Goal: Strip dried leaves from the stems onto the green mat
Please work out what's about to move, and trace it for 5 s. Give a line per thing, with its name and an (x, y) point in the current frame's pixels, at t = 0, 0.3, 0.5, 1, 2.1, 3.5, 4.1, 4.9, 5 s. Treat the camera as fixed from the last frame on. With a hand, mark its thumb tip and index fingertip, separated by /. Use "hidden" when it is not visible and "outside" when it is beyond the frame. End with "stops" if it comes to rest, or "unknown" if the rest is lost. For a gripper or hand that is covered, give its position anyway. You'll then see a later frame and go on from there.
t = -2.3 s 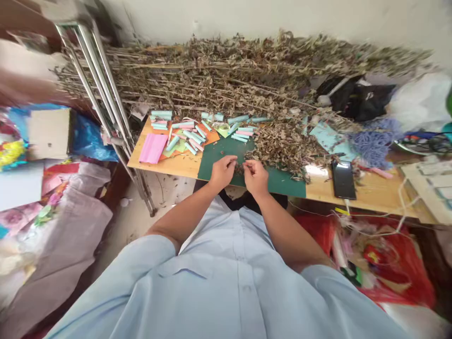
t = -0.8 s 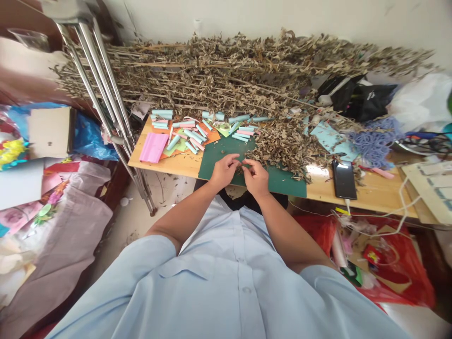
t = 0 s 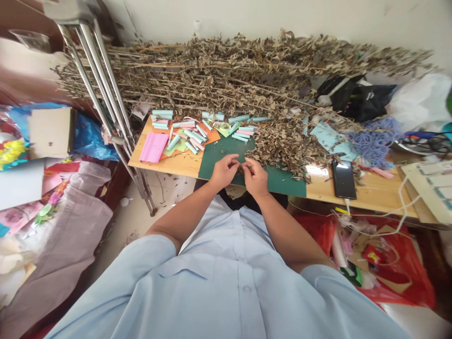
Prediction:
small dried leaf sprig: hidden hidden hidden hidden (256, 156) (247, 152) (253, 154) (251, 157) (249, 157)
left hand: (237, 165)/(239, 156) (236, 166)/(239, 156) (236, 165)/(238, 156) (236, 165)/(238, 157) (250, 161)/(254, 152) (246, 146)/(245, 146) (248, 149)/(249, 146) (249, 159)/(250, 154) (247, 161)/(248, 156)
right hand: (245, 167)/(245, 159) (244, 168)/(243, 159) (246, 166)/(246, 158) (244, 167)/(244, 159) (260, 165)/(259, 164) (255, 165)/(252, 161) (266, 163)/(261, 158) (254, 159)/(252, 156) (253, 159)/(251, 156)

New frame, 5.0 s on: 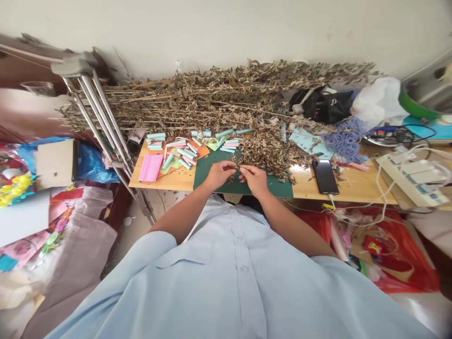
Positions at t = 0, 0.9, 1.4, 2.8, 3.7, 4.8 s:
left hand: (236, 171)/(237, 166) (228, 173)/(228, 174) (231, 176)/(231, 172) stops
right hand: (240, 169)/(239, 166) (234, 173)/(235, 173) (233, 173)/(234, 168) (233, 172)/(234, 166) (233, 174)/(234, 168) (233, 177)/(232, 173)

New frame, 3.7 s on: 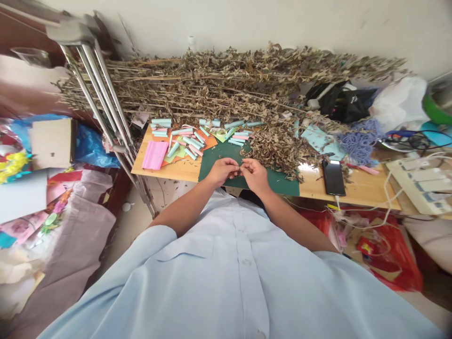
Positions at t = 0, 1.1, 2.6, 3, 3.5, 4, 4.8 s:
right hand: (241, 167)/(242, 161) (241, 171)/(240, 167) (239, 167)/(236, 168) (239, 168)/(235, 169) (238, 166)/(237, 167) (238, 167)/(235, 167) (238, 170)/(235, 161)

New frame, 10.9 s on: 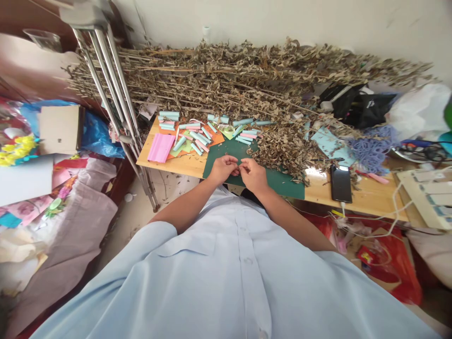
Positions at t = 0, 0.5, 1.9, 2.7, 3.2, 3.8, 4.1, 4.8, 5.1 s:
small dried leaf sprig: hidden hidden hidden hidden (254, 151) (253, 150) (247, 157) (237, 163) (238, 162)
left hand: (239, 166)/(237, 162) (240, 166)/(238, 162) (237, 166)/(241, 161) (236, 165)/(242, 159) (237, 162)/(239, 160) (236, 159)/(237, 154) (243, 159)/(241, 153) (238, 160)/(236, 157) (238, 160)/(236, 158)
right hand: (241, 168)/(240, 160) (243, 165)/(245, 161) (246, 167)/(243, 163) (247, 166)/(245, 161) (252, 157)/(249, 152) (252, 150)/(249, 148) (246, 157)/(244, 156) (251, 162)/(246, 156) (251, 161)/(248, 155)

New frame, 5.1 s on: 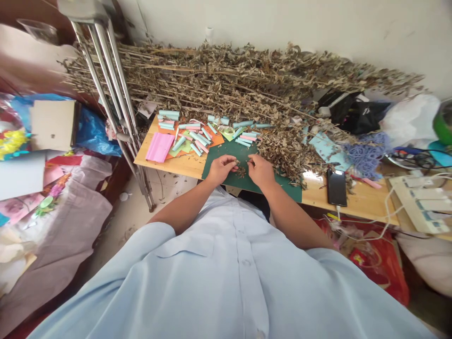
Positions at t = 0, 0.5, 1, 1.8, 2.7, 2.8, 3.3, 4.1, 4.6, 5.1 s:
right hand: (250, 163)/(247, 157) (251, 165)/(247, 156) (252, 166)/(249, 157) (253, 175)/(253, 166) (247, 176)/(245, 175) (246, 172)/(246, 170) (242, 167)/(245, 161) (245, 163)/(245, 165) stops

